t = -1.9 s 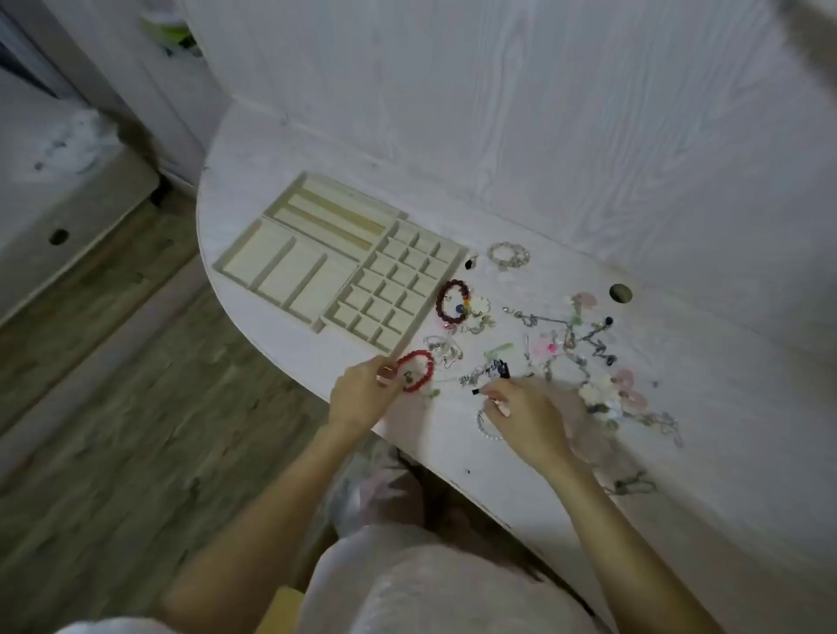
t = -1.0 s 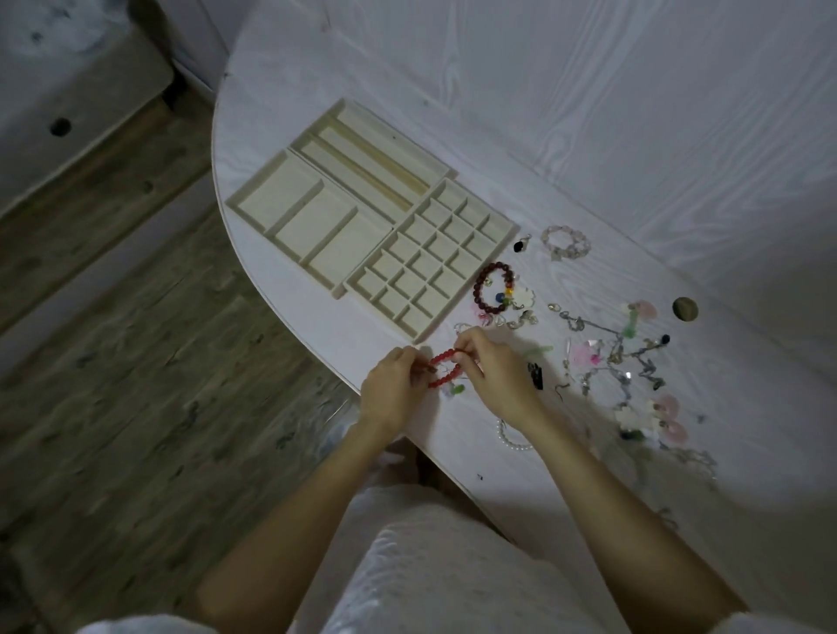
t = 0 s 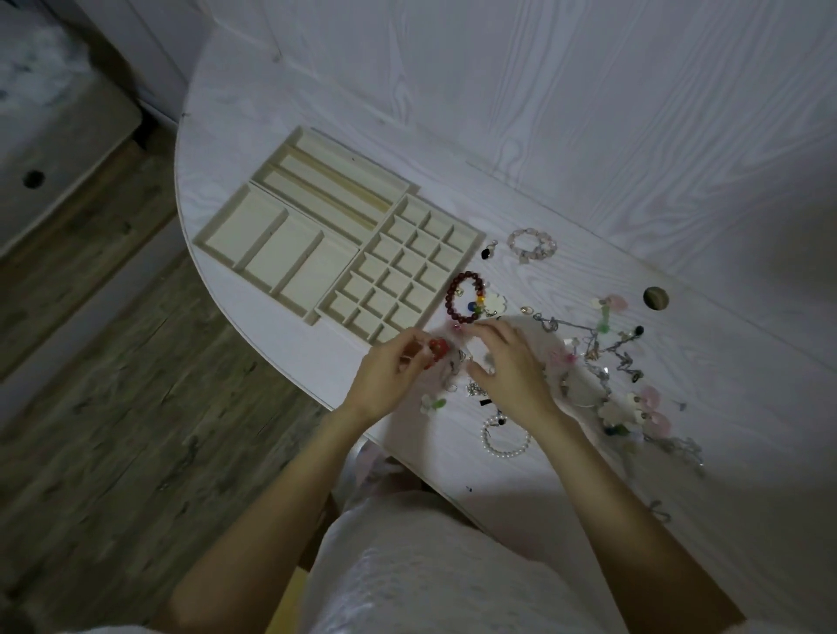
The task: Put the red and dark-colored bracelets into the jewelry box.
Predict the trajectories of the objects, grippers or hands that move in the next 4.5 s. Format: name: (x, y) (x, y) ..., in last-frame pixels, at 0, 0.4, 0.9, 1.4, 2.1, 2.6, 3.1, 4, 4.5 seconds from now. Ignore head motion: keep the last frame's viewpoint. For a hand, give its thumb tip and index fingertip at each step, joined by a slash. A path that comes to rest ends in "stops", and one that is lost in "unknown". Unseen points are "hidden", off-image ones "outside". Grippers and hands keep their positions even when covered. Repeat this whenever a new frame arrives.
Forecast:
red bead bracelet: (435, 348) (355, 303) (318, 265) (326, 264) (325, 260) stops
dark bead bracelet: (466, 297) (466, 297) (466, 297) (466, 297) (466, 297) (466, 297) (466, 297) (486, 302) (488, 281)
left hand: (429, 348)/(432, 349) (328, 309)/(326, 280) (281, 293)/(293, 272) (298, 282)/(313, 263) (311, 253)/(320, 254) (311, 256)/(323, 250) (388, 272)/(401, 270) (469, 295)/(476, 290) (469, 266)/(470, 267)
right hand: (466, 360)/(463, 328) (367, 294)/(367, 289) (343, 255)/(336, 248) (323, 268)/(338, 278) (323, 276)/(335, 274) (321, 275)/(338, 277) (468, 290)/(466, 286) (532, 331)/(521, 321) (512, 279)/(511, 271)

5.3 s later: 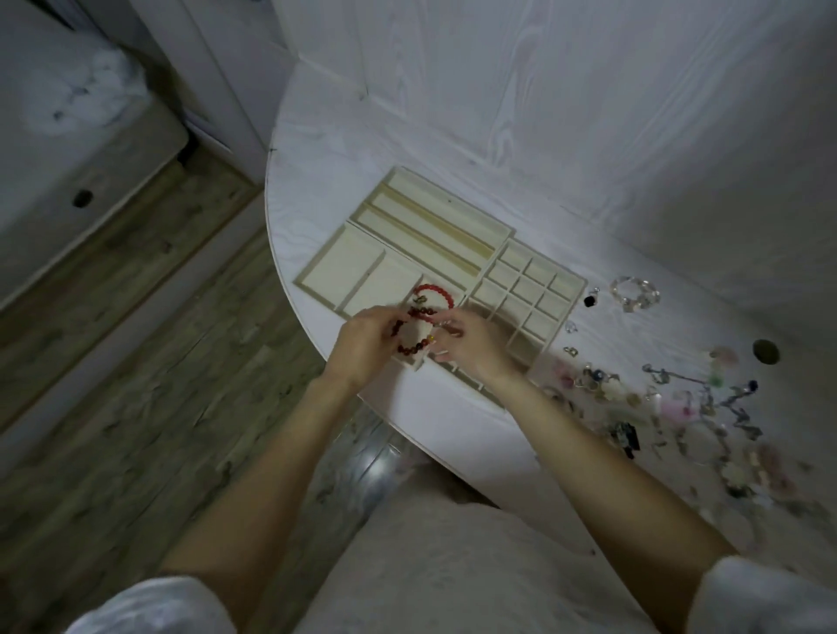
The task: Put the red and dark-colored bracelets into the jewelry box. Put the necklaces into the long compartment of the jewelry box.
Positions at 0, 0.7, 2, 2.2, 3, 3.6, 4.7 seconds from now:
thin silver chain necklace: hidden hidden hidden hidden hidden (662, 374) (668, 354)
left hand: (395, 335)/(407, 313) (389, 343)/(391, 340) (389, 342)/(396, 337) (410, 331)/(419, 321) (612, 340)/(625, 314) (636, 363)/(626, 356) (615, 340)/(621, 339)
right hand: (437, 331)/(431, 320) (415, 337)/(419, 338) (411, 356)/(417, 358) (449, 347)/(443, 343) (664, 372)/(663, 351) (694, 377)/(696, 386) (726, 370)/(716, 366)

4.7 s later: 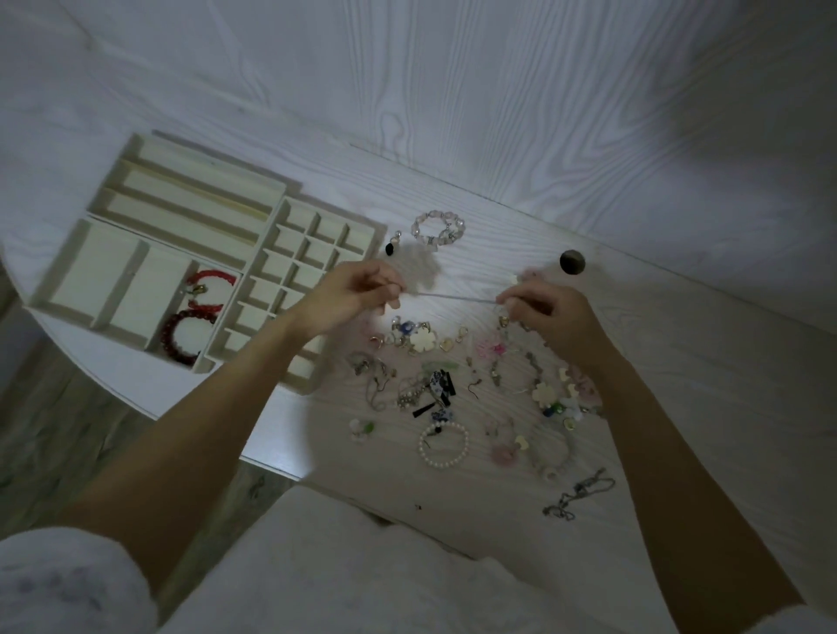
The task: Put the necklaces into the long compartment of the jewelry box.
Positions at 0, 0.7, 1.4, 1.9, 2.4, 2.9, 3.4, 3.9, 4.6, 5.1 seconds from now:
thin silver chain necklace: (451, 297) (453, 306) (521, 310) (414, 285) (213, 190) (207, 172) (211, 178) stops
left hand: (396, 294)/(403, 292) (419, 296)/(423, 291) (472, 325)/(474, 322) (341, 255)/(351, 260) (127, 175)/(127, 175) (144, 150)/(148, 139) (154, 164)/(152, 157) (152, 165)/(148, 157) (147, 154)/(147, 150) (270, 247)/(289, 250)
right hand: (509, 300)/(499, 298) (476, 295)/(471, 302) (580, 293)/(568, 297) (476, 304)/(474, 305) (298, 201)/(294, 216) (283, 186)/(285, 173) (280, 201)/(276, 202) (277, 204)/(277, 204) (280, 197)/(277, 201) (377, 307)/(380, 296)

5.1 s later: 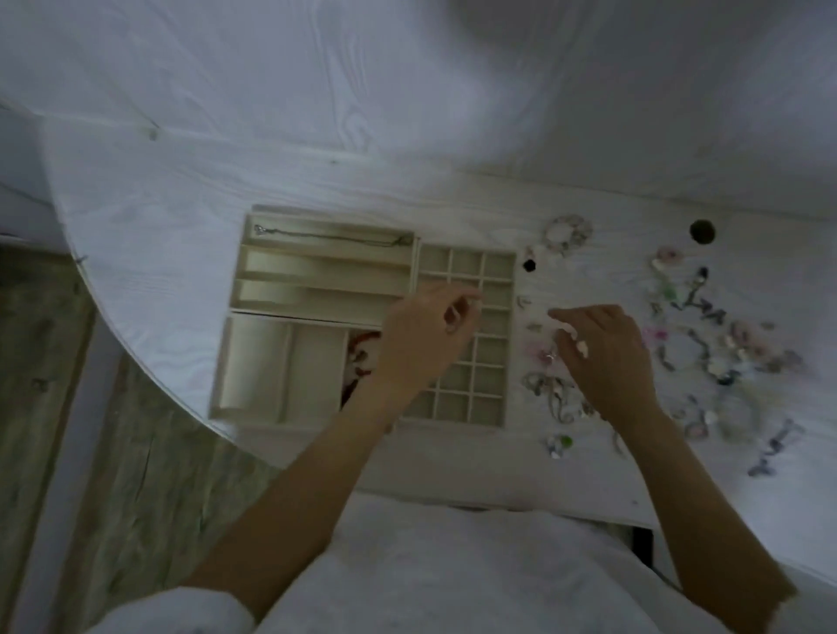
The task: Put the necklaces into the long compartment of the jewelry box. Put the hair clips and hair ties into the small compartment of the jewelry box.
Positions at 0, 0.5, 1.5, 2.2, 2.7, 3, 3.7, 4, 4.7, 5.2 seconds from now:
green dangling ornament: (667, 288) (667, 288) (671, 281) (634, 337) (450, 391) (432, 358) (426, 336) (422, 338) stops
left hand: (477, 302)/(479, 298) (586, 399)/(582, 361) (613, 367)/(607, 363) (628, 379)/(598, 341) (449, 403)/(447, 391) (416, 371)/(414, 365) (405, 375)/(404, 349) (412, 375)/(412, 347) (413, 365)/(412, 350) (412, 368)/(415, 350)
right hand: (565, 329)/(556, 316) (637, 397)/(632, 365) (674, 282)/(668, 274) (640, 339)/(638, 331) (451, 413)/(438, 383) (442, 362)/(432, 350) (453, 333)/(434, 323) (446, 343)/(433, 334) (429, 331)/(424, 316) (444, 346)/(426, 341)

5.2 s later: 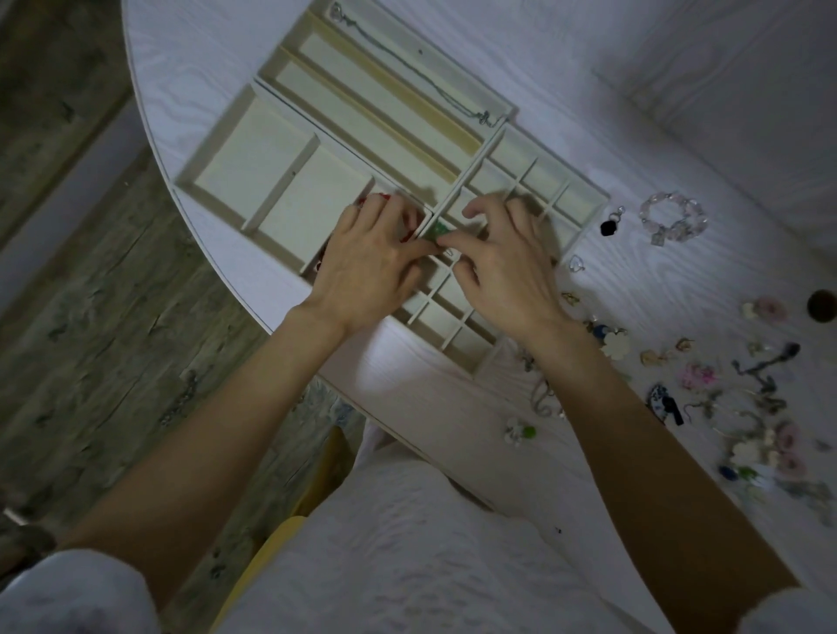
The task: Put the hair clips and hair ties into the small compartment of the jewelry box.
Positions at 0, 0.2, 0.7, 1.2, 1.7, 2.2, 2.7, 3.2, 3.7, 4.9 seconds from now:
green dangling ornament: hidden hidden hidden (615, 379) (610, 373) (582, 341) (614, 371) (603, 379) (565, 352) (454, 240)
white pearl bracelet: (612, 441) (612, 441) (612, 441) (612, 441) (612, 441) (590, 394) (583, 389) (580, 395) (553, 385) hidden
left hand: (416, 255)/(430, 244) (415, 247)/(424, 241) (419, 255)/(421, 242) (497, 347)/(507, 313) (495, 344)/(513, 311) (567, 350)/(570, 340) (580, 380)/(587, 355) (590, 393)/(591, 362) (559, 353)/(560, 345) (450, 250)/(437, 248)
right hand: (464, 250)/(448, 241) (471, 252)/(461, 251) (479, 249)/(467, 243) (641, 414)/(636, 398) (626, 372)/(629, 371) (610, 336)/(603, 322) (644, 375)/(634, 371) (613, 379)/(608, 381) (567, 353)/(572, 349) (478, 241)/(476, 231)

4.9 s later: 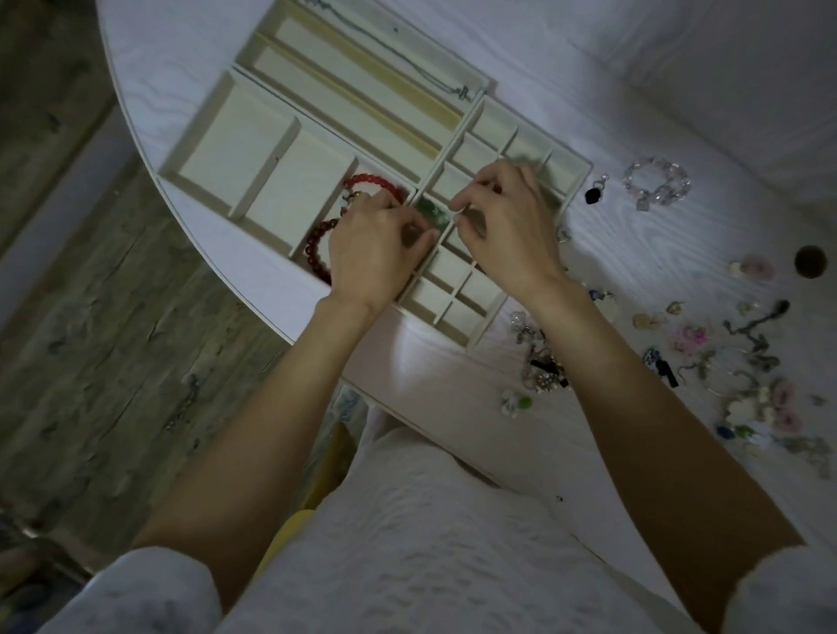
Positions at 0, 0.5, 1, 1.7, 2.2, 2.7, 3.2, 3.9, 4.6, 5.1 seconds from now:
white flower ornament with red and blue beads: (629, 325) (629, 325) (629, 325) (629, 325) (629, 325) (629, 325) (648, 353) (482, 298) (463, 242) (465, 247)
left hand: (436, 225)/(423, 226) (438, 220)/(427, 228) (439, 218)/(426, 220) (414, 246)/(417, 236) (451, 270)/(449, 258) (555, 342)/(571, 299) (598, 338)/(627, 304) (459, 282)/(461, 283) (432, 229)/(443, 213) (452, 232)/(453, 232)
right hand: (463, 216)/(461, 206) (465, 218)/(449, 209) (461, 226)/(447, 220) (464, 234)/(434, 210) (569, 291)/(555, 268) (628, 364)/(631, 351) (660, 337)/(659, 328) (498, 300)/(491, 293) (496, 266)/(480, 243) (486, 260)/(481, 248)

